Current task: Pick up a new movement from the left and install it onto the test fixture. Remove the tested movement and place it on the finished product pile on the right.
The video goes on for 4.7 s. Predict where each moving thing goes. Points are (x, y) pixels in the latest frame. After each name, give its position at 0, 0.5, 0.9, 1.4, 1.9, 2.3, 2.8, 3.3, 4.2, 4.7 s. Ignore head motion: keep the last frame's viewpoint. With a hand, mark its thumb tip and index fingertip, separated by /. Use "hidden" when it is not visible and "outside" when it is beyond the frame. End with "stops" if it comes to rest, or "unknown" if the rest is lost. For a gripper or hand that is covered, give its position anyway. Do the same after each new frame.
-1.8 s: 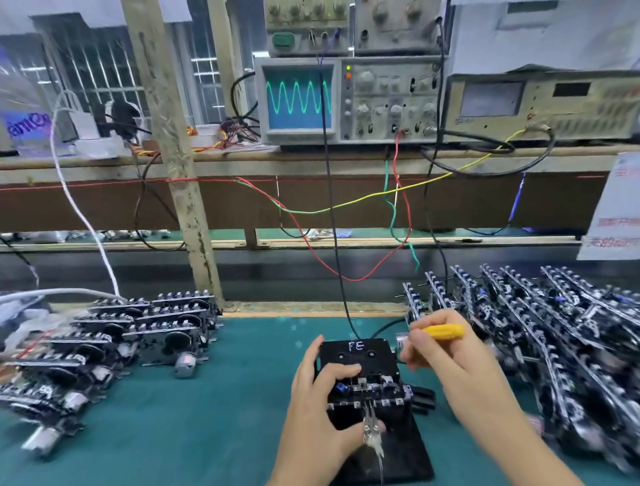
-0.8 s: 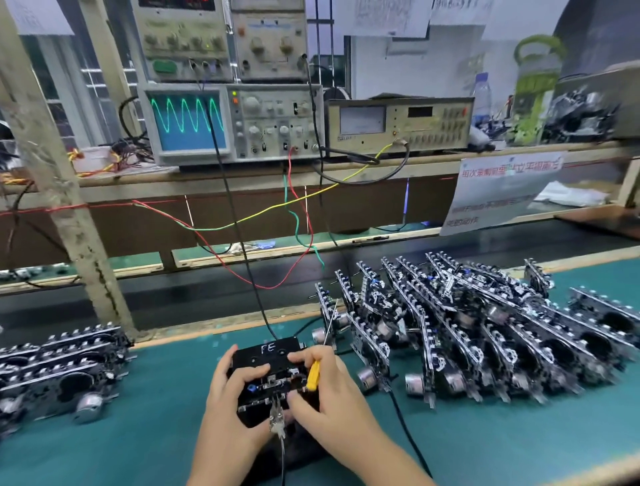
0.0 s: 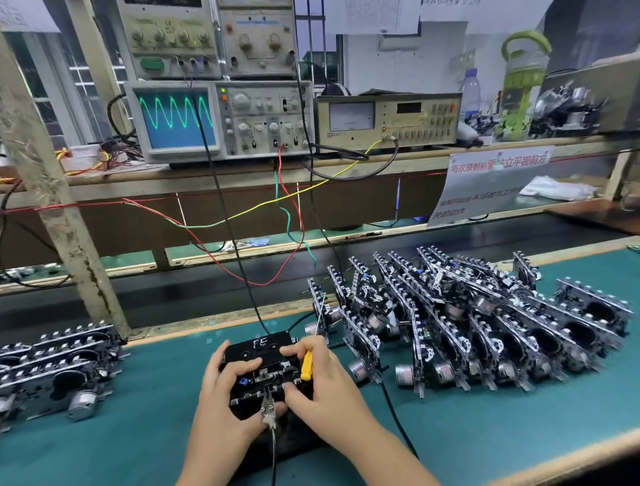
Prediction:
yellow-handled screwdriver: (307, 363) (308, 362) (308, 363) (313, 363) (312, 365) (370, 338) (343, 321) (312, 334) (313, 329) (317, 333)
metal cassette movement with motor: (266, 382) (265, 383) (267, 383) (268, 381) (269, 379) (281, 371) (237, 350) (208, 386) (210, 392) (216, 391)
metal test clip with black cable: (268, 410) (267, 411) (267, 410) (263, 416) (264, 409) (279, 463) stops
left hand: (289, 414)/(271, 369) (286, 414)/(270, 368) (288, 415)/(270, 367) (287, 427)/(274, 370) (292, 402)/(268, 366) (286, 360)/(272, 350) (236, 321)/(255, 310) (198, 364)/(222, 335) (192, 362)/(232, 349) (199, 361)/(233, 347)
right hand: (286, 384)/(292, 357) (286, 382)/(297, 361) (285, 383)/(297, 361) (290, 374)/(298, 359) (289, 373)/(291, 352) (353, 327)/(340, 328) (343, 311)/(344, 320) (305, 324)/(310, 336) (300, 324)/(309, 332) (311, 325)/(317, 326)

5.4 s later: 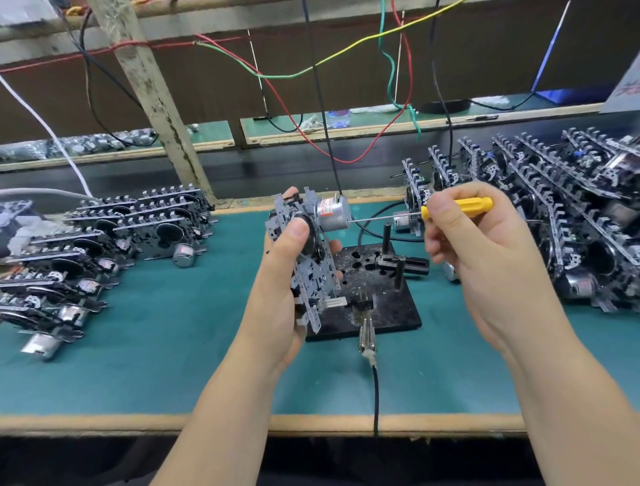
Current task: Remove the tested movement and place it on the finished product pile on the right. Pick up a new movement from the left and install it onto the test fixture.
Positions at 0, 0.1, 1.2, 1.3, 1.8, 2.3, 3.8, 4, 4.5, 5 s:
yellow-handled screwdriver: (440, 210) (439, 212) (474, 207) (490, 206) (494, 233) (414, 239) (405, 247) stops
black cassette tape marked FE: hidden hidden hidden hidden (370, 228) (350, 227) stops
metal cassette movement with motor: (308, 258) (309, 260) (301, 241) (301, 221) (367, 258) (351, 255) (353, 259) stops
metal test clip with black cable: (367, 338) (367, 338) (367, 338) (367, 338) (367, 338) (367, 338) (359, 288) stops
left hand: (303, 226)/(314, 211) (304, 226)/(322, 220) (289, 202)/(322, 201) (321, 191)/(314, 180) (391, 276)/(381, 200) (346, 278)/(345, 228) (372, 291)/(351, 236) stops
right hand: (433, 195)/(439, 203) (426, 202)/(436, 203) (464, 201)/(481, 197) (477, 201)/(495, 195) (496, 203)/(480, 226) (403, 245)/(378, 231) (379, 277)/(377, 237) (374, 276)/(376, 235) stops

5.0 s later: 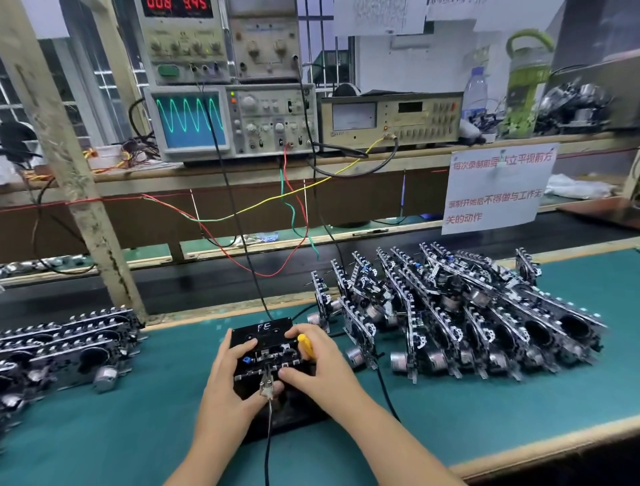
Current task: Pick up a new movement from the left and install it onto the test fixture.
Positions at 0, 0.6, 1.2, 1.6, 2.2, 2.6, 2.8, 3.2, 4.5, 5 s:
yellow-handled screwdriver: (305, 347) (305, 348) (352, 333) (354, 324) (303, 318) (310, 322) (307, 319) (309, 319) (356, 305) (360, 319)
black cassette tape marked FE: (264, 337) (265, 336) (266, 333) (282, 332) (240, 334) (202, 335) (196, 334) (197, 335) (211, 317) (281, 333)
metal cassette movement with motor: (268, 362) (268, 361) (273, 355) (281, 354) (216, 356) (216, 355) (214, 360) (214, 365) (226, 319) (282, 358)
metal test clip with black cable: (267, 386) (266, 386) (274, 432) stops
left hand: (282, 387)/(263, 342) (283, 387)/(262, 342) (260, 347)/(262, 339) (297, 369)/(291, 303) (192, 329)/(235, 325) (238, 352)/(206, 309) (227, 351)/(207, 310) (225, 354)/(211, 315) (251, 335)/(222, 280) (296, 375)/(290, 307)
right hand: (281, 371)/(285, 337) (282, 368)/(285, 338) (333, 325)/(345, 351) (343, 319)/(342, 321) (299, 311)/(298, 314) (298, 310)/(303, 325) (296, 310)/(300, 319) (298, 312)/(300, 316) (347, 294)/(348, 298) (347, 309)/(339, 314)

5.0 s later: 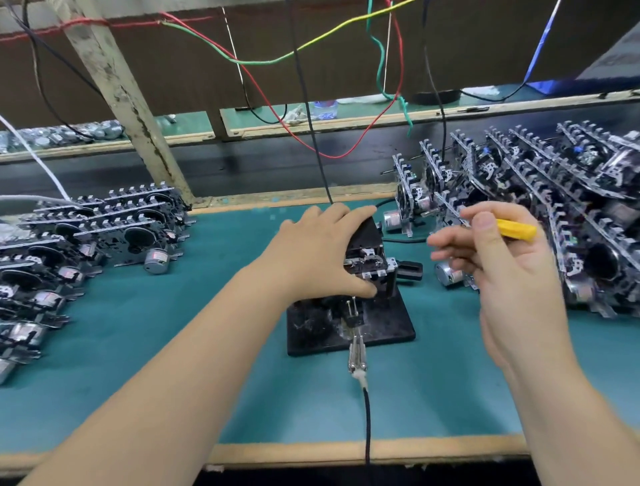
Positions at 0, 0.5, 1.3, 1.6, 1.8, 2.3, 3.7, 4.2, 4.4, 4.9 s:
yellow-handled screwdriver: (505, 227) (410, 257) (405, 261) (405, 263) (407, 264) stops
black cassette tape marked FE: (358, 233) (337, 233) (337, 239) (333, 236) stops
metal cassette movement with motor: (358, 265) (339, 265) (343, 264) stops
metal test clip with black cable: (357, 358) (358, 356) (349, 299) stops
left hand: (377, 288)/(372, 201) (352, 334)/(338, 250) (364, 303)/(335, 244) (362, 303)/(339, 250) stops
right hand: (481, 210)/(469, 216) (380, 258)/(393, 258) (367, 280)/(377, 250) (366, 281)/(371, 237) (368, 278)/(372, 236) (371, 276)/(382, 248) (371, 275)/(384, 250) (371, 279)/(376, 242) (369, 280)/(374, 237) (370, 278)/(379, 251)

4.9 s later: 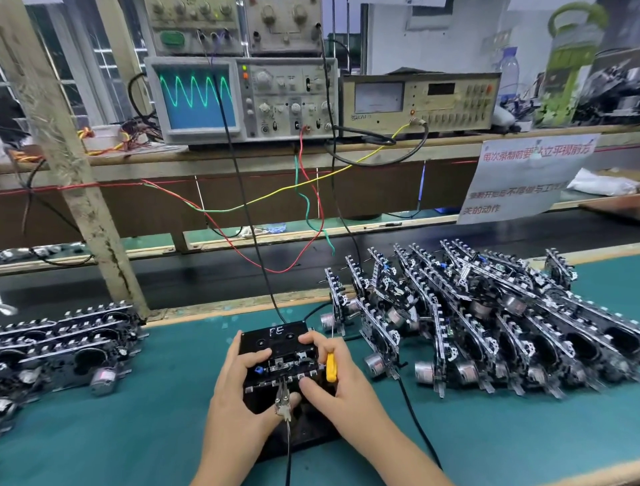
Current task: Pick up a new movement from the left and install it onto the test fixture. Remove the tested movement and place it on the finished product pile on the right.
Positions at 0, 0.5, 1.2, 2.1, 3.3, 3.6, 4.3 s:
yellow-handled screwdriver: (331, 365) (328, 358) (320, 365) outside (246, 361) (140, 380) (101, 304)
black cassette tape marked FE: (276, 341) (277, 337) (185, 379) (180, 419) stops
metal cassette movement with motor: (281, 368) (285, 364) (276, 362) (612, 247) hidden hidden hidden
metal test clip with black cable: (283, 401) (292, 453) stops
left hand: (299, 404)/(275, 355) (275, 364)/(276, 350) (196, 384)/(185, 371) (612, 189)/(606, 209) (248, 331)/(244, 307) (120, 376)/(136, 352) (54, 367)/(69, 342)
right hand: (302, 378)/(306, 354) (299, 378)/(302, 347) (302, 387)/(300, 356) (601, 228)/outside (233, 365)/(233, 350) (119, 404)/(123, 385) (114, 355)/(98, 333)

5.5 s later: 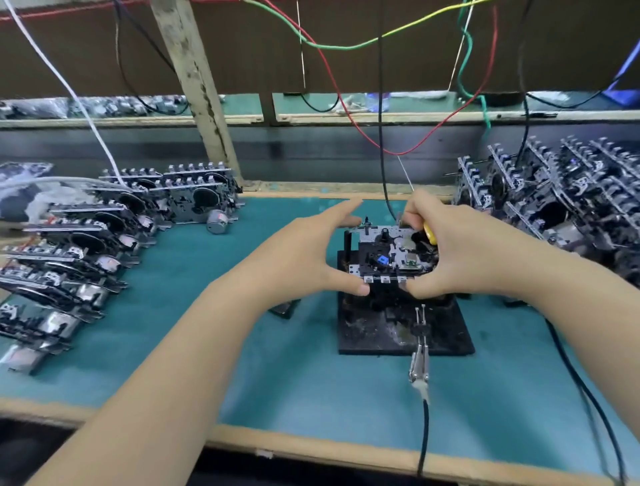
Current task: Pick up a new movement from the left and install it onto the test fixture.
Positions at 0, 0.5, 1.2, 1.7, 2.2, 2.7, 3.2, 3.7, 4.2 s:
yellow-handled screwdriver: (427, 225) (463, 219) (482, 218) (486, 227) (490, 237) (556, 195) (490, 186) (461, 193) (452, 193)
black cassette tape marked FE: (287, 304) (287, 304) (403, 231) (406, 236) (401, 234) stops
metal cassette movement with motor: (390, 257) (400, 259) (409, 270) stops
metal test clip with black cable: (420, 366) (420, 366) (420, 366) (420, 366) (421, 309) (421, 305) (421, 300) (420, 303) (417, 309)
left hand: (368, 289)/(359, 193) (367, 291)/(357, 208) (391, 247)/(408, 234) (385, 279)/(412, 239) (413, 308)/(405, 252) unknown
right hand: (409, 290)/(421, 233) (449, 304)/(443, 227) (453, 287)/(471, 229) (454, 239)/(471, 233) (455, 250)/(474, 238) (534, 196)/(494, 189) (452, 208)/(475, 167) (434, 208)/(448, 188) (429, 205)/(442, 190)

